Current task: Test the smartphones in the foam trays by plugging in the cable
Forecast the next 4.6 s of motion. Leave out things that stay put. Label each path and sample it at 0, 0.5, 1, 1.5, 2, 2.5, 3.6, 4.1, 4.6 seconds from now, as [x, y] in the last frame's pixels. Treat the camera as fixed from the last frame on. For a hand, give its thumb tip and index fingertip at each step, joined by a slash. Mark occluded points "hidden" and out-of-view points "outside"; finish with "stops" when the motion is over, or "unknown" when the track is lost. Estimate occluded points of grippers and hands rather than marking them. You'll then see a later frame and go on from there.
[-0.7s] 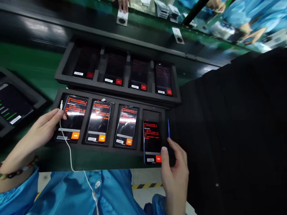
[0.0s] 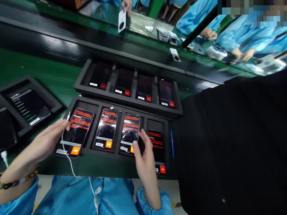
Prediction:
white earphone cable: [81, 176] [78, 177] [75, 177] [72, 178] [65, 176] [67, 175] [70, 178] [61, 209] [65, 201]
smartphone with lit screen: [76, 132] [76, 135] [76, 135] [75, 137] [75, 137] [75, 137] [75, 137] [75, 137] [79, 137]
smartphone with lit screen: [106, 128] [106, 128] [106, 128] [106, 128] [104, 129] [107, 130] [109, 146] stops
smartphone with lit screen: [130, 134] [136, 136] [132, 137] [131, 144] [137, 147] stops
left hand: [75, 122]/[68, 128] [64, 121]/[65, 130] [66, 114]/[69, 122] [65, 116]/[70, 123] [58, 117]/[63, 125] [60, 119]/[64, 126] [53, 119]/[62, 121] [56, 166]/[63, 172] [61, 163]/[63, 170]
right hand: [134, 142]/[141, 130] [149, 143]/[148, 133] [134, 133]/[138, 127] [118, 143]/[125, 131] [100, 130]/[112, 117] [107, 126]/[118, 113] [171, 150]/[171, 144] [86, 128]/[89, 116] [83, 122]/[84, 114]

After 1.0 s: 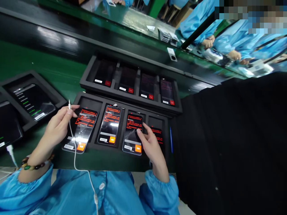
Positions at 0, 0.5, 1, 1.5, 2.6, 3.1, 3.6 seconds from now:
white earphone cable: [83, 170] [79, 171] [72, 170] [74, 168] [77, 171] [69, 200] [71, 193]
smartphone with lit screen: [110, 124] [110, 124] [107, 125] [110, 126] [112, 141] stops
smartphone with lit screen: [133, 134] [133, 141] [138, 143] stops
left hand: [73, 109]/[74, 117] [71, 111]/[74, 119] [64, 113]/[68, 121] [66, 114]/[69, 122] [59, 114]/[67, 116] [62, 159]/[68, 166] [66, 157]/[68, 165]
right hand: [137, 129]/[140, 124] [123, 138]/[128, 127] [104, 126]/[115, 114] [111, 122]/[121, 110] [170, 145]/[169, 140] [92, 123]/[93, 112] [87, 117]/[88, 110]

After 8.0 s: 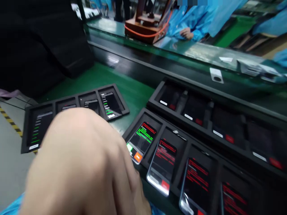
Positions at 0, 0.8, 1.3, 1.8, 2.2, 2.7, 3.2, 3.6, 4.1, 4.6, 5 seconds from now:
white earphone cable: hidden [124, 167] outside outside outside outside outside outside outside [150, 200] [150, 200]
smartphone with lit screen: [163, 165] [163, 165] [163, 165] [163, 165] [163, 165] [161, 162] [164, 164] [166, 165] [168, 163] stops

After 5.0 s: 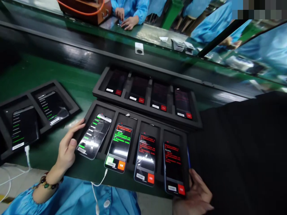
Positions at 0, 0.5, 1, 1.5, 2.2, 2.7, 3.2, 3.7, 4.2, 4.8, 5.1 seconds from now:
white earphone cable: [94, 192] [94, 192] [94, 192] outside outside outside outside outside outside outside outside
smartphone with lit screen: [146, 159] [146, 159] [146, 159] [146, 159] [146, 159] [143, 154] stops
smartphone with lit screen: [174, 169] [174, 169] [174, 169] [183, 177] outside stops
right hand: [212, 207]/[194, 179] [206, 204]/[190, 179] [204, 202]/[189, 178] [188, 186]/[182, 175] [142, 176]/[135, 159] [153, 144]/[152, 135] [156, 146]/[151, 138] [147, 161]/[155, 145] [165, 173]/[168, 159] [153, 192]/[145, 177] [151, 190]/[143, 175]

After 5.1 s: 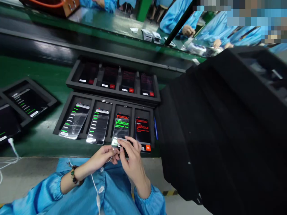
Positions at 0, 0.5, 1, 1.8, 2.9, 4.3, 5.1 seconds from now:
white earphone cable: [95, 186] [93, 185] [92, 186] [97, 188] [113, 189] [116, 190] [116, 190]
smartphone with lit screen: [143, 134] [143, 134] [143, 134] [143, 134] [150, 135] stops
left hand: [120, 150]/[118, 155] [119, 150]/[118, 155] [119, 150]/[118, 155] [118, 148]/[119, 154] [150, 159]/[145, 160] [149, 159]/[137, 155] [148, 158]/[143, 165]
right hand: [122, 148]/[115, 140] [122, 148]/[115, 143] [123, 148]/[116, 142] [126, 149]/[115, 142] [155, 120]/[145, 116] [158, 120]/[146, 121] [157, 120]/[146, 121]

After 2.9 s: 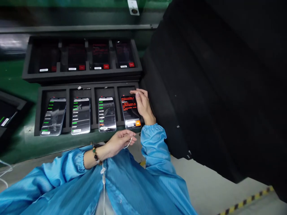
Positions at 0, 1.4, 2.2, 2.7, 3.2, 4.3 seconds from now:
left hand: [135, 134]/[135, 136] [136, 135]/[128, 134] [135, 134]/[134, 141] [134, 133]/[134, 138] [133, 132]/[133, 135] [131, 132]/[132, 138]
right hand: [137, 94]/[129, 93] [139, 94]/[131, 98] [138, 94]/[131, 98] [140, 93]/[132, 100] [130, 114]/[133, 100] [129, 122]/[136, 106]

